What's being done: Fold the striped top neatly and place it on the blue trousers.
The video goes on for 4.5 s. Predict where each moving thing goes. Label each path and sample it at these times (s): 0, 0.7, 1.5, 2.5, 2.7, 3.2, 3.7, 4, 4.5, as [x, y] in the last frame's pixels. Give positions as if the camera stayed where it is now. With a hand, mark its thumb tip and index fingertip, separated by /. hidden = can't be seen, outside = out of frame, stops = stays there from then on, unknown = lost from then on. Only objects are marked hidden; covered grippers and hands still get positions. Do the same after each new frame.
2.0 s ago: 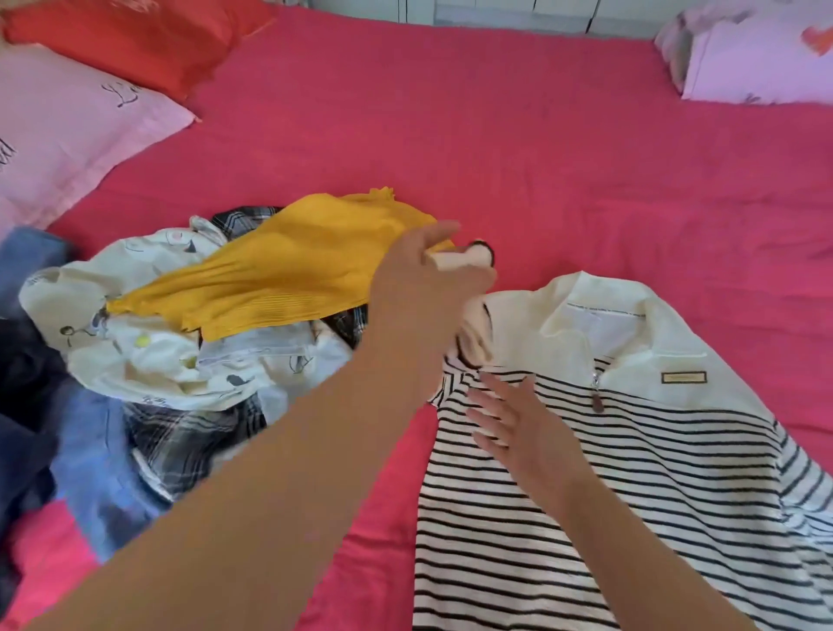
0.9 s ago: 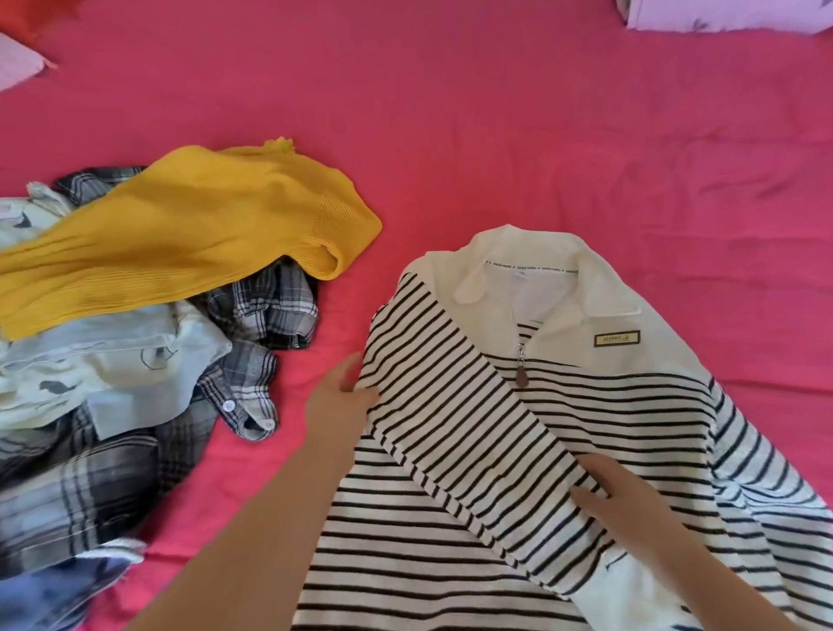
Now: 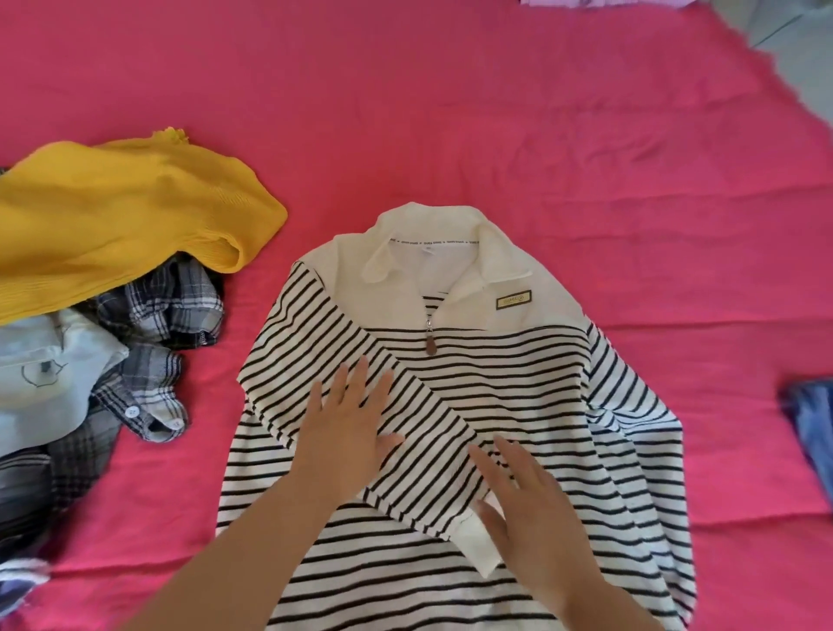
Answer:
black-and-white striped top: [423, 455] [451, 446] [431, 446] [424, 470] [409, 461] [408, 441] [419, 423] [418, 423] [428, 426]
left hand: [399, 432]/[389, 366] [590, 391]/[612, 339] [586, 433]/[582, 385] [365, 423]/[359, 400] [299, 413]/[297, 388] [288, 411]/[282, 368] [279, 389]/[272, 365] [286, 392]/[272, 357] [294, 404]/[291, 369]
right hand: [484, 477]/[476, 443] [729, 421]/[710, 424] [680, 465]/[666, 422] [299, 476]/[280, 458] [393, 447]/[365, 427] [549, 328]/[523, 289] [538, 289]/[562, 270] [513, 407]/[550, 339] [610, 423]/[586, 364]

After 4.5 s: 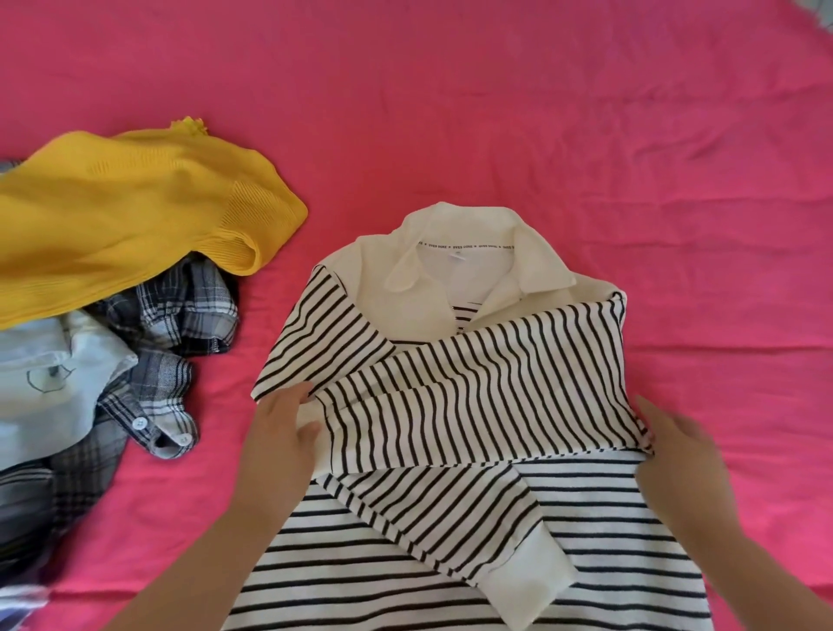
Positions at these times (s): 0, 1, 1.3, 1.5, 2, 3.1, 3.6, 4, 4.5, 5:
black-and-white striped top: [458, 455] [445, 455] [446, 450] [448, 452] [451, 441] [452, 450] [452, 450] [458, 448] outside outside
left hand: [312, 423]/[310, 383] [451, 403]/[445, 374] [453, 405]/[443, 372] [452, 402]/[445, 370] [450, 403]/[445, 377] [461, 394]/[452, 347] [342, 271]/[321, 247] [281, 252]/[287, 241] [190, 537]/[223, 517] outside/[402, 624]
right hand: [669, 465]/[639, 392] [457, 345]/[453, 330] [451, 346]/[461, 329] [463, 336]/[463, 312] [470, 252]/[475, 247] [511, 348]/[508, 319] [577, 295]/[581, 292] [645, 278]/[624, 260] [790, 583]/[749, 545] outside/[602, 619]

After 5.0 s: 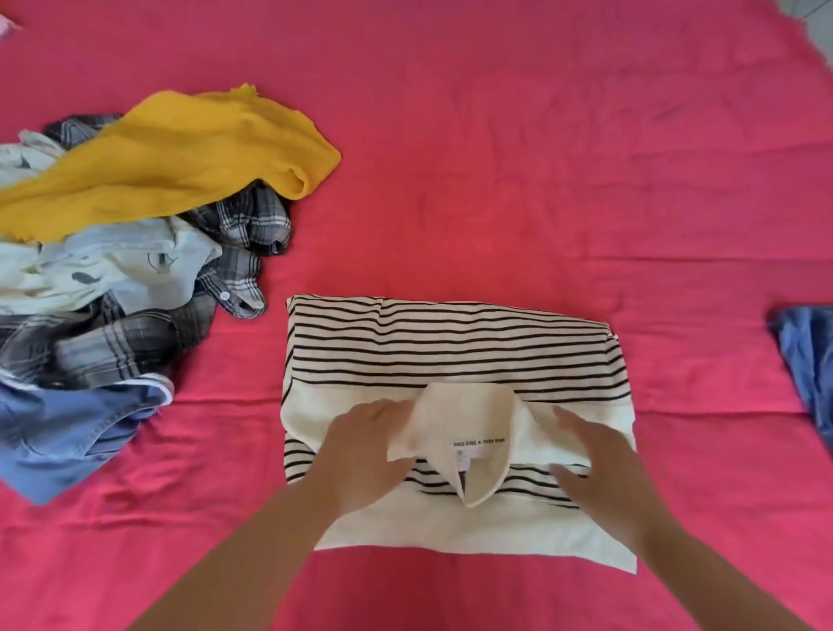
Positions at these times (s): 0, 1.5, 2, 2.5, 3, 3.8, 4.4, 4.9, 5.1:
black-and-white striped top: [458, 423] [461, 431] [459, 437] [385, 414] [363, 423] [371, 419] [370, 424] [387, 413] [445, 396]
left hand: [407, 463]/[415, 402] [373, 377]/[359, 332] [451, 437]/[439, 384] [322, 356]/[357, 361] [279, 409]/[281, 357] [356, 456]/[347, 415] [308, 376]/[294, 380] [325, 360]/[314, 352] [380, 334]/[373, 322]
right hand: [554, 469]/[553, 407] [550, 391]/[562, 352] [579, 413]/[601, 404] [326, 391]/[360, 330] [389, 368]/[391, 336] [369, 476]/[376, 446] [418, 395]/[436, 385] [451, 380]/[461, 376] [525, 381]/[536, 379]

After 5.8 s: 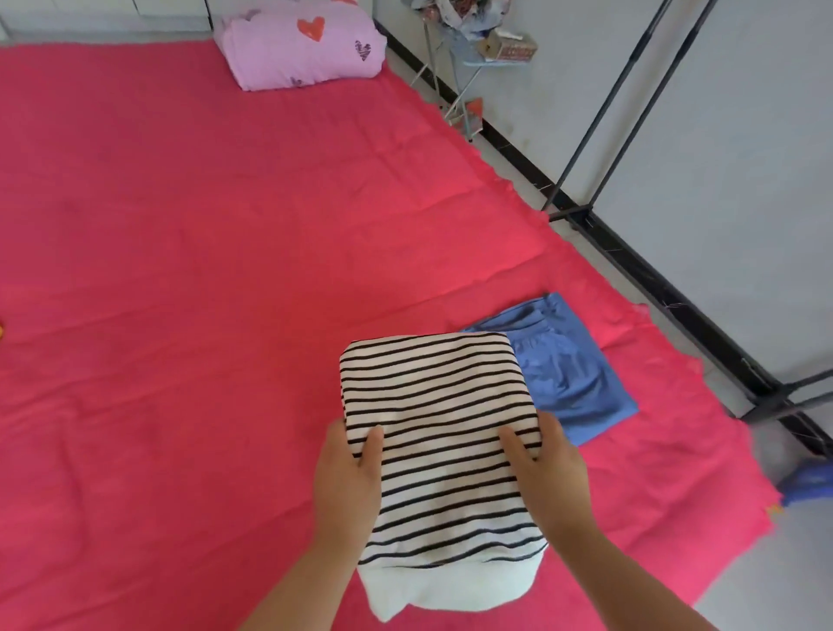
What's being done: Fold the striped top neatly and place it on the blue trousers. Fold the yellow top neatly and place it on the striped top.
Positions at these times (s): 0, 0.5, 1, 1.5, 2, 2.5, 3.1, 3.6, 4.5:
black-and-white striped top: [445, 462] [549, 379] [540, 386] [554, 443] [529, 422] stops
folded blue trousers: [560, 371] [560, 371] [511, 470] [460, 414] [514, 499] stops
left hand: [374, 421]/[369, 413] [523, 377]/[491, 362] [520, 387]/[500, 399] [527, 442]/[496, 449] [520, 420]/[513, 382] [469, 415]/[456, 374] outside/[120, 590] outside outside
right hand: [506, 427]/[514, 419] [587, 350]/[603, 329] [573, 377]/[590, 380] [584, 426]/[597, 423] [558, 437]/[553, 419] [521, 477]/[520, 445] [252, 591]/[238, 540] outside outside

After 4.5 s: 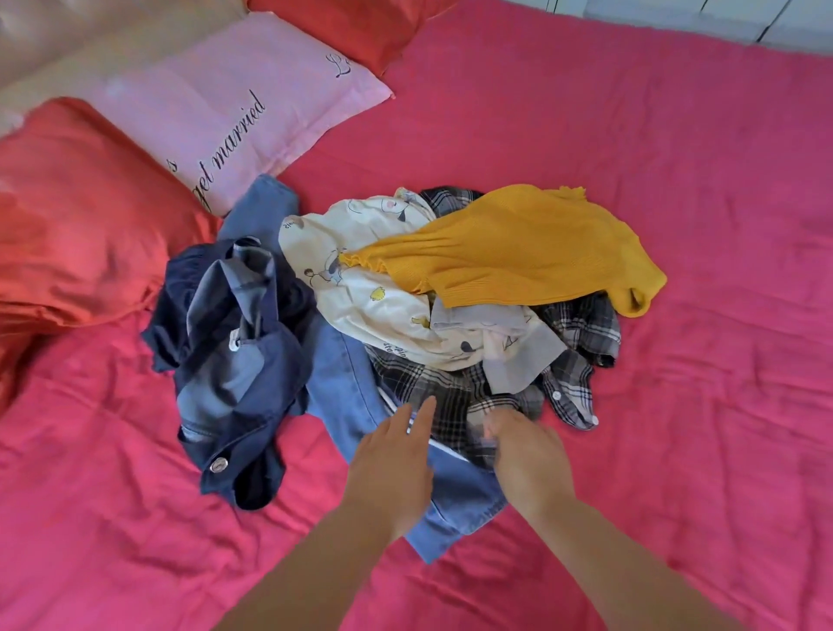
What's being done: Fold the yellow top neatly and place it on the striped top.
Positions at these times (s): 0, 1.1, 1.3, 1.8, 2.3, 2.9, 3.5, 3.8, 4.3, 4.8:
yellow ribbed top: [514, 250] [514, 250] [514, 250] [514, 250] [506, 306] [501, 416] [679, 386] outside hidden hidden
grey plaid shirt: [456, 397] [457, 456] [454, 496] [506, 320] stops
white cartoon-print garment: [397, 312] [397, 312] [397, 312] [397, 312] [393, 379] [374, 513] [437, 492] stops
blue jeans with white drawstring: [358, 403] [353, 481] [328, 497] outside stops
left hand: [427, 449]/[432, 383] [428, 508]/[442, 506] [416, 569]/[428, 568] [471, 441]/[477, 368] [452, 422]/[472, 354] [393, 590]/[418, 552] [675, 466]/[651, 402] [712, 393]/[681, 374] unknown
right hand: [512, 444]/[486, 435] [506, 555]/[469, 529] outside/[456, 579] [497, 438]/[512, 375] [506, 414]/[483, 403] outside outside unknown

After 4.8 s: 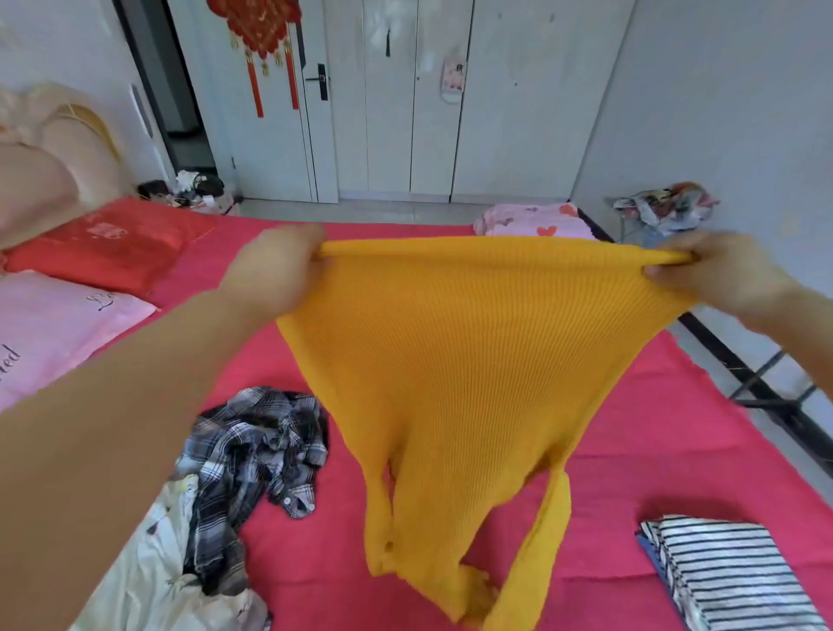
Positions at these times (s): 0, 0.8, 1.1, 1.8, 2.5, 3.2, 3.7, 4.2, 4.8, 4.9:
yellow ribbed top: [469, 377] [444, 548] [436, 590] [437, 608] [427, 627] outside outside outside stops
left hand: [320, 252]/[314, 253] [385, 564]/[384, 567] outside outside outside outside outside outside outside outside
right hand: [645, 267]/[642, 265] [546, 585]/[528, 580] outside outside outside outside outside outside outside outside

